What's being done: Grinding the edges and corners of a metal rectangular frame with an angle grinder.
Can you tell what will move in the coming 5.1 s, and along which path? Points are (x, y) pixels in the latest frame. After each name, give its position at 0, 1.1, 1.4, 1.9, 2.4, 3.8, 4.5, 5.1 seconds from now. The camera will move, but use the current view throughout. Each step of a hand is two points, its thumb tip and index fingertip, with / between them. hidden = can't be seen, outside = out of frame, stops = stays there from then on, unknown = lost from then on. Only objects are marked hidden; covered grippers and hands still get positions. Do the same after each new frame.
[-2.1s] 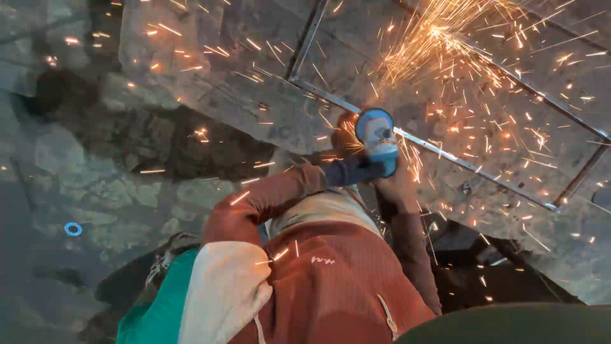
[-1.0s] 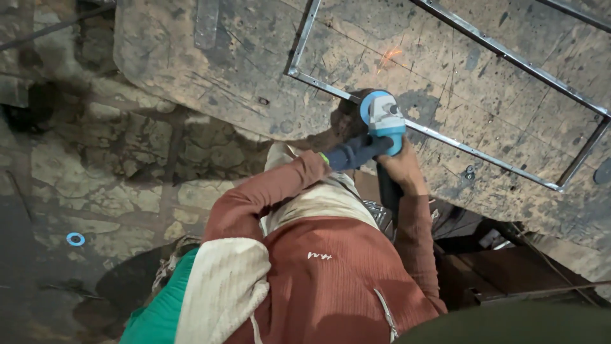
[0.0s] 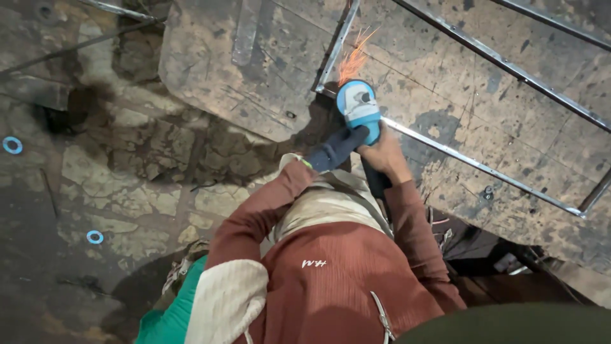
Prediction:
blue and silver angle grinder: (365, 126) (376, 111) (372, 108) (370, 107) (369, 104) (379, 104) stops
left hand: (366, 131)/(371, 128) (378, 115)/(382, 111) (378, 113)/(380, 103) (378, 114)/(382, 108) (375, 110)/(379, 101) (383, 114)/(385, 100) (383, 113)/(389, 103) (384, 111)/(390, 99)
right hand: (357, 144)/(375, 120) (366, 131)/(372, 95) (362, 129)/(367, 96) (360, 125)/(364, 99) (359, 123)/(364, 92) (365, 120)/(376, 92) (369, 122)/(384, 92) (367, 121)/(378, 95)

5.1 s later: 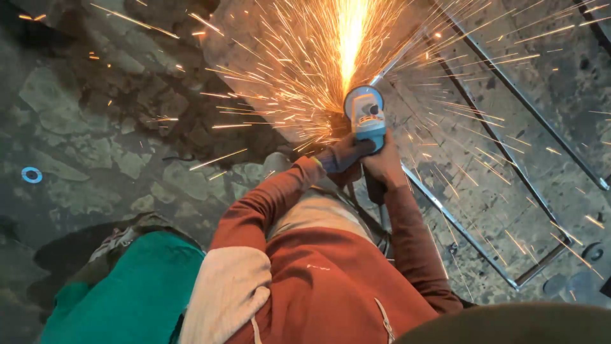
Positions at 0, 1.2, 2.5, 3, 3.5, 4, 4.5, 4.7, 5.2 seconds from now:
blue and silver angle grinder: (369, 137) (381, 147) (376, 152) (376, 151) (382, 149) (385, 153) (389, 151) (380, 140) (375, 136)
left hand: (373, 146)/(381, 136) (383, 155)/(386, 135) (375, 148)/(380, 148) (376, 151)/(378, 127) (383, 141)/(386, 128) (391, 140)/(392, 120) (388, 148)/(392, 142) (381, 136)/(382, 113) (373, 132)/(374, 107)
right hand: (356, 151)/(372, 130) (364, 159)/(382, 139) (365, 165)/(367, 138) (368, 168)/(385, 138) (375, 160)/(379, 135) (377, 163)/(376, 138) (379, 161)/(379, 134) (371, 153)/(380, 124) (365, 152)/(373, 120)

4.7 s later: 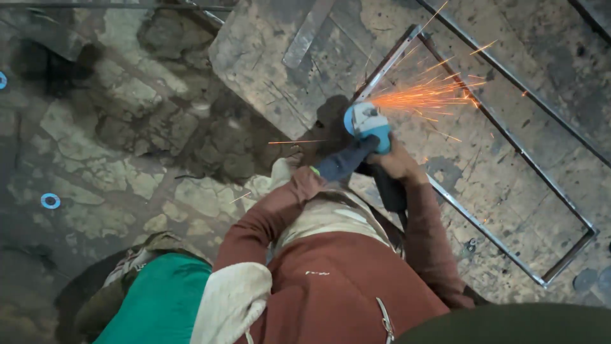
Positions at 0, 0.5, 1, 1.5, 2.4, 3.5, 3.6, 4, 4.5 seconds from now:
blue and silver angle grinder: (378, 146) (373, 143) (360, 143) (359, 161) (362, 171) (371, 147) (372, 148) stops
left hand: (378, 141)/(378, 120) (371, 138)/(371, 116) (360, 137)/(361, 119) (359, 160)/(361, 134) (363, 171)/(361, 178) (375, 152)/(376, 156) (376, 151)/(377, 156) (376, 150)/(376, 156) (373, 151)/(371, 156)
right hand: (370, 159)/(378, 132) (364, 158)/(371, 128) (353, 159)/(367, 130) (351, 175)/(370, 146) (351, 181)/(372, 160) (362, 160)/(375, 139) stops

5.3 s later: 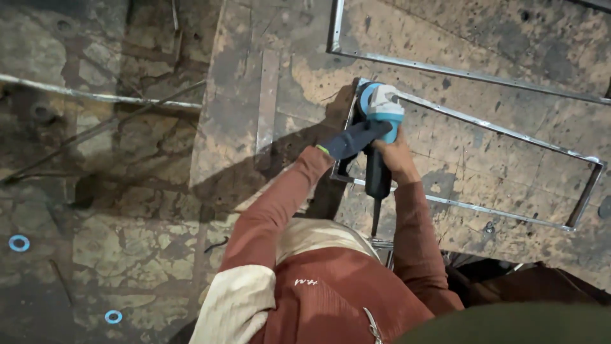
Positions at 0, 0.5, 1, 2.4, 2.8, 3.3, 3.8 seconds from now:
left hand: (387, 126)/(390, 105) (382, 127)/(387, 132) (382, 128)/(389, 127) (386, 122)/(388, 106) (384, 135)/(387, 128) (388, 136)/(391, 133) (379, 147)/(385, 134)
right hand: (373, 142)/(382, 120) (370, 141)/(383, 120) (371, 141)/(383, 118) (368, 140)/(377, 128) (367, 148)/(383, 138) (371, 149)/(385, 131) (362, 155)/(402, 124)

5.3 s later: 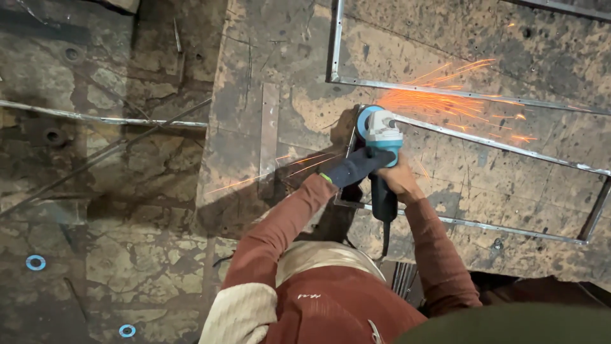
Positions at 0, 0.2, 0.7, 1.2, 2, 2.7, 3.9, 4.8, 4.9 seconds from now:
left hand: (390, 157)/(392, 155) (389, 154)/(383, 159) (390, 154)/(388, 158) (386, 155)/(390, 154) (393, 153)/(397, 154) (391, 148)/(396, 150) (386, 145)/(391, 138) (385, 152)/(392, 148) (385, 151)/(389, 147)

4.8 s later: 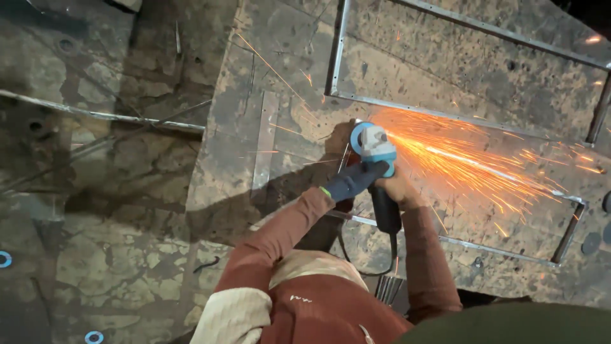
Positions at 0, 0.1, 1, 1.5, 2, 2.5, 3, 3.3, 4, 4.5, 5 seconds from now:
blue and silver angle grinder: (380, 166) (379, 166) (381, 164) (385, 164) (384, 170) (391, 165) (384, 147) (382, 149) (414, 168) (385, 157) (386, 155)
rectangular metal frame: (470, 69) (470, 69) (470, 69) (470, 69) (470, 69) (470, 69) (470, 69) (470, 69) (473, 18) (485, 54) (485, 54)
left hand: (385, 167)/(391, 163) (385, 166)/(389, 163) (386, 162)/(393, 158) (390, 168)/(394, 172) (389, 170)/(396, 168) (397, 163)/(401, 144) (385, 150)/(389, 151) (382, 151)/(386, 153) (316, 9)/outside (383, 165)/(386, 164) (383, 161)/(389, 159)
right hand: (373, 182)/(370, 170) (373, 179)/(370, 169) (376, 179)/(372, 168) (377, 183)/(373, 171) (375, 186)/(373, 172) (383, 175)/(382, 165) (371, 160)/(380, 143) (372, 159)/(383, 142) (400, 177)/(406, 168) (374, 170)/(386, 151) (372, 170)/(388, 148)

